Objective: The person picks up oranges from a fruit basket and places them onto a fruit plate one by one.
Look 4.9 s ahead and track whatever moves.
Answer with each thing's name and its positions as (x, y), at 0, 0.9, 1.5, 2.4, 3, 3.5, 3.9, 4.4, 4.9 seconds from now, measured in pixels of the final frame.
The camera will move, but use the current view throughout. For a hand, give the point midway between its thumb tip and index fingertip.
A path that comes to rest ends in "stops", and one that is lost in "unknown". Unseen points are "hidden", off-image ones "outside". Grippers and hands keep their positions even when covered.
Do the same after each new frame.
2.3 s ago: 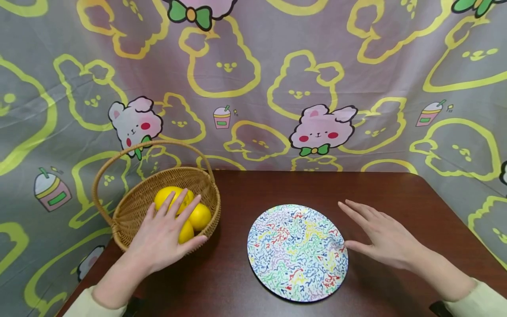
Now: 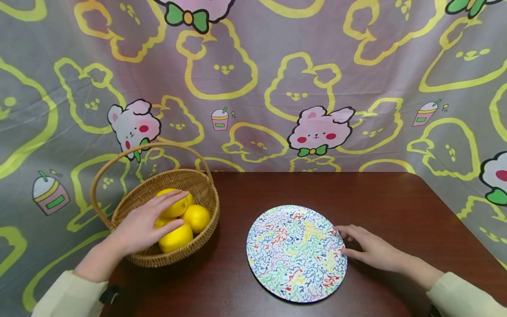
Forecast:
left hand: (184, 209) (184, 205) (183, 199) (175, 198) stops

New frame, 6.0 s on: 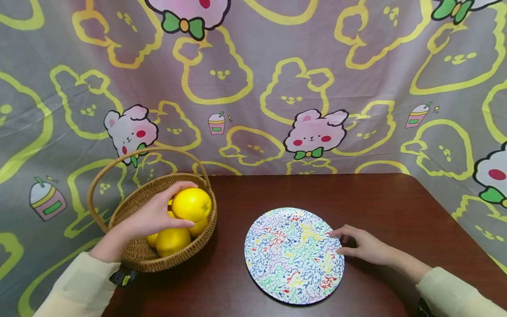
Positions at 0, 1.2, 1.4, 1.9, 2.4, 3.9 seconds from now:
yellow citrus fruit: (192, 205) (250, 215) (258, 213) (282, 209) (296, 210) (300, 218)
left hand: (195, 205) (255, 218) (262, 216) (284, 213) (297, 214) (302, 221)

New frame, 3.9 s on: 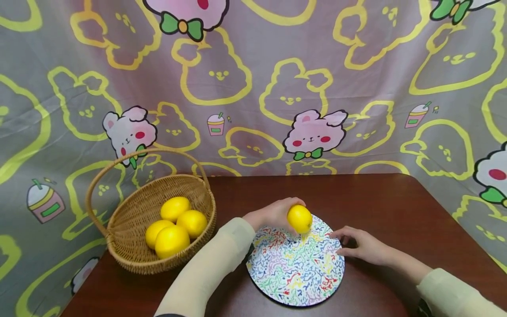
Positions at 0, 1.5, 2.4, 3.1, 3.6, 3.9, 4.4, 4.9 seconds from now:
left hand: (302, 222) (304, 217) (297, 211) (255, 211) (229, 212) (216, 209) (192, 210) (178, 220)

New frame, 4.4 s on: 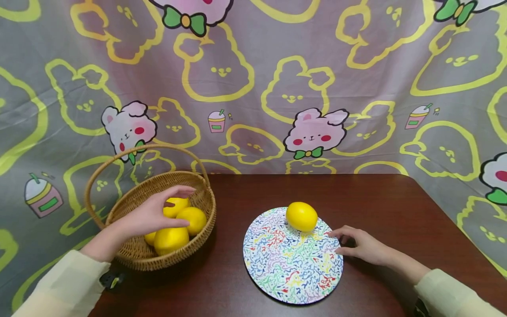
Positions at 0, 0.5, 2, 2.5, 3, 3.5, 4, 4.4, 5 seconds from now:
yellow citrus fruit: (171, 240) (171, 240) (171, 240) (171, 238) (172, 238) (173, 237) (172, 236) (170, 234) (170, 225)
left hand: (193, 207) (178, 217) (174, 233) (176, 237) (176, 239) (177, 239) (176, 238) (174, 234) (175, 221)

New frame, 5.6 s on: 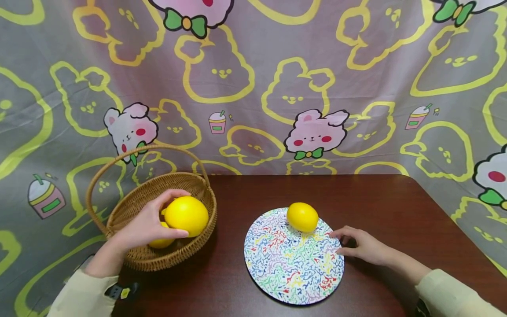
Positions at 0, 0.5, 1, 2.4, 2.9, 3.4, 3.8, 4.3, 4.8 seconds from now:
yellow citrus fruit: (186, 217) (206, 215) (228, 220) (266, 229) (269, 230) (271, 230) (274, 229) (273, 223) (272, 222)
left hand: (187, 213) (207, 213) (231, 218) (269, 227) (272, 229) (274, 228) (277, 227) (276, 221) (275, 220)

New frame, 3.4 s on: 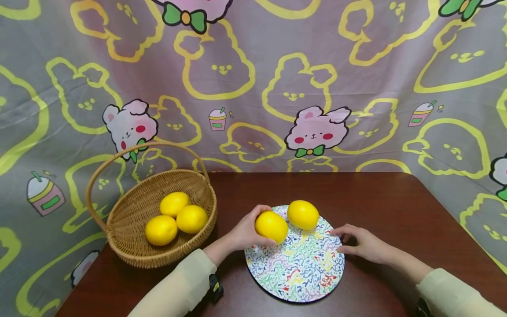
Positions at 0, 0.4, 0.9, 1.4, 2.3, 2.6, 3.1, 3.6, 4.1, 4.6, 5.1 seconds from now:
yellow citrus fruit: (271, 228) (274, 227) (273, 221) (272, 220) (269, 218) stops
left hand: (274, 226) (278, 226) (276, 219) (276, 219) (274, 222) (267, 227) (238, 221) (206, 212) (195, 208) (196, 211) (196, 216)

